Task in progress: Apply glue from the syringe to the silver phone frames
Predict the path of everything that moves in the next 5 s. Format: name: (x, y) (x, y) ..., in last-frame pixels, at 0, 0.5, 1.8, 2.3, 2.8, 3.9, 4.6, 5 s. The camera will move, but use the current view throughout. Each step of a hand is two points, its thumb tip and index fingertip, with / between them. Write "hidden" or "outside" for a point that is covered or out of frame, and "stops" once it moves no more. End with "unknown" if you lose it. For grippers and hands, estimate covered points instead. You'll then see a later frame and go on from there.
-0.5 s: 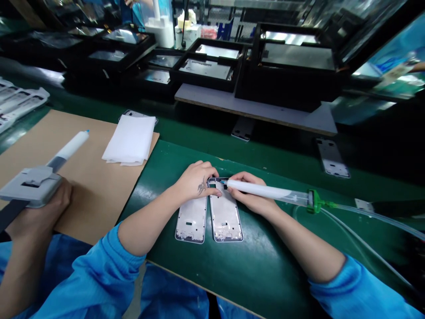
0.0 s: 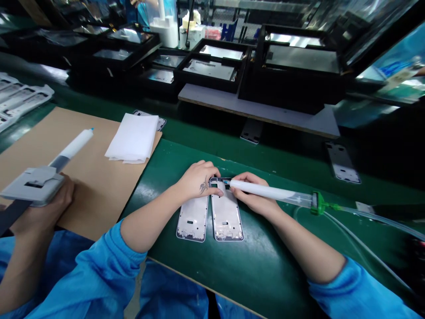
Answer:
white glue syringe with green cap: (274, 193) (273, 194) (270, 193) (269, 211) (326, 164) (283, 228) (266, 216) (286, 195)
silver phone frame: (193, 215) (193, 215) (193, 215) (193, 215) (194, 209) (195, 187) (208, 203) (204, 213)
silver phone frame: (226, 212) (226, 212) (226, 212) (237, 202) (327, 156) (391, 183) stops
silver phone frame: (252, 131) (252, 131) (252, 131) (252, 131) (252, 131) (254, 206) (236, 206) (232, 214)
left hand: (225, 199)/(218, 180) (225, 198)/(218, 179) (224, 198)/(219, 180) (219, 181)/(213, 169) (220, 188)/(211, 172) (204, 175)/(207, 157) (225, 191)/(222, 169) (224, 196)/(219, 179)
right hand: (230, 188)/(233, 185) (230, 188)/(233, 185) (227, 186)/(230, 182) (244, 189)/(239, 175) (331, 154)/(339, 145) (275, 218)/(272, 201) (240, 201)/(238, 178) (240, 188)/(239, 182)

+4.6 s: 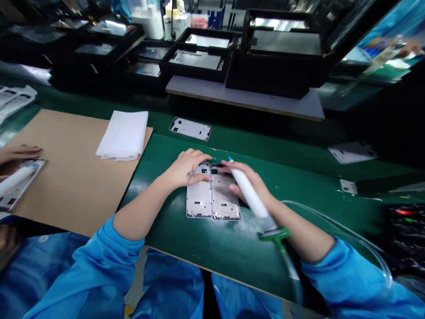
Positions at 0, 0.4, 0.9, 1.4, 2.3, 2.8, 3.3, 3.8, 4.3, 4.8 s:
white glue syringe with green cap: (252, 198) (271, 177) (263, 180) (261, 180) (262, 178) (263, 179) (265, 177) (266, 177) (265, 177) (263, 178)
silver phone frame: (199, 191) (197, 202) stops
left hand: (216, 179)/(213, 159) (215, 185)/(210, 169) (216, 184)/(213, 172) stops
right hand: (229, 187)/(226, 166) (229, 175)/(229, 171) (222, 176)/(226, 172) (220, 176)/(224, 172) (220, 177)/(226, 174) (222, 178)/(227, 174) (223, 176)/(229, 175) (224, 176)/(231, 175) (224, 174)/(230, 173) (222, 175)/(227, 172)

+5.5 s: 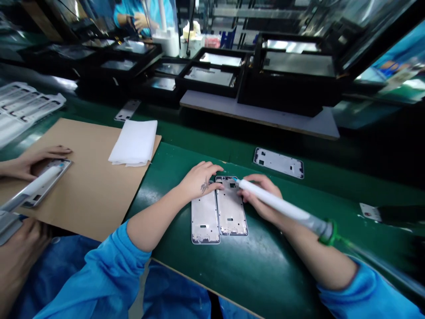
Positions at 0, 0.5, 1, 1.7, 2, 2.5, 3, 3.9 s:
white glue syringe with green cap: (282, 206) (264, 160) (289, 172) (327, 191) (275, 214) (249, 223) (277, 188) (265, 193)
silver phone frame: (205, 217) (203, 211) (203, 211) (200, 189) (201, 189) (202, 202) (193, 217) (193, 217)
silver phone frame: (231, 206) (252, 145) stops
silver phone frame: (279, 163) (279, 163) (292, 167) (304, 171) (255, 185) (225, 195) (227, 218) (227, 218)
left hand: (226, 188)/(221, 174) (208, 197)/(203, 181) (208, 197)/(203, 179) (205, 176)/(206, 157) (207, 177)/(209, 160) (211, 186)/(215, 165) (220, 193)/(215, 169) (220, 208)/(214, 187)
right hand: (239, 190)/(241, 181) (249, 146)/(252, 135) unknown

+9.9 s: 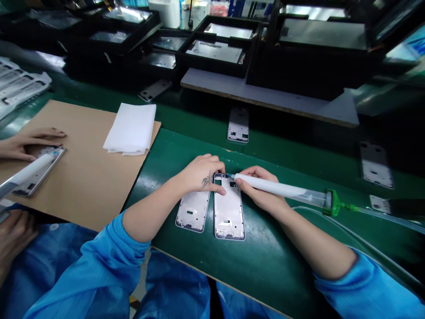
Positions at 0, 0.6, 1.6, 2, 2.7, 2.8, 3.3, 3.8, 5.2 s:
white glue syringe with green cap: (282, 190) (286, 189) (242, 136) (288, 141) (261, 215) (255, 207) (290, 183) (280, 185) (348, 278)
silver phone frame: (193, 206) (193, 206) (196, 192) (196, 180) (197, 180) (194, 183) (206, 197) (200, 204) (200, 204)
silver phone frame: (239, 125) (239, 125) (265, 113) (297, 124) (236, 186) (229, 181) (233, 196) (228, 203) (228, 203)
left hand: (229, 193)/(222, 176) (230, 194)/(222, 177) (215, 178)/(210, 161) (207, 167)/(205, 152) (209, 170)/(212, 151) (211, 175)/(215, 155) (232, 186)/(226, 163) (232, 191)/(224, 171) (184, 303)/(176, 186)
right hand: (234, 178)/(240, 178) (237, 178)/(243, 179) (243, 131)/(263, 119) (283, 141)/(304, 126) (246, 199)/(251, 185) (239, 194)/(241, 178) (260, 174)/(250, 157) (235, 177)/(238, 173) (220, 270)/(279, 166)

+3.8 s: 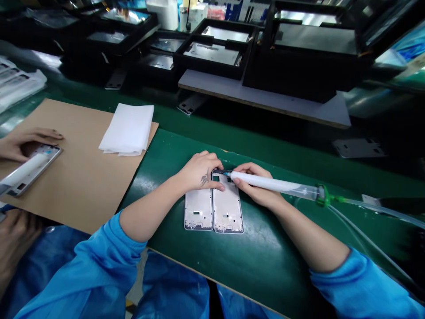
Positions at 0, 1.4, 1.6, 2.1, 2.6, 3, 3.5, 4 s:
white glue syringe with green cap: (276, 185) (337, 274) hidden hidden (245, 110) (287, 186) (292, 183) (283, 183)
left hand: (229, 191)/(221, 172) (179, 304)/(172, 186) (91, 265)/(172, 199) (119, 268)/(169, 228) (184, 214)/(182, 210) (221, 184)/(212, 167) (222, 190)/(218, 170) (232, 192)/(226, 173)
right hand: (231, 178)/(235, 174) (214, 269)/(270, 165) unknown

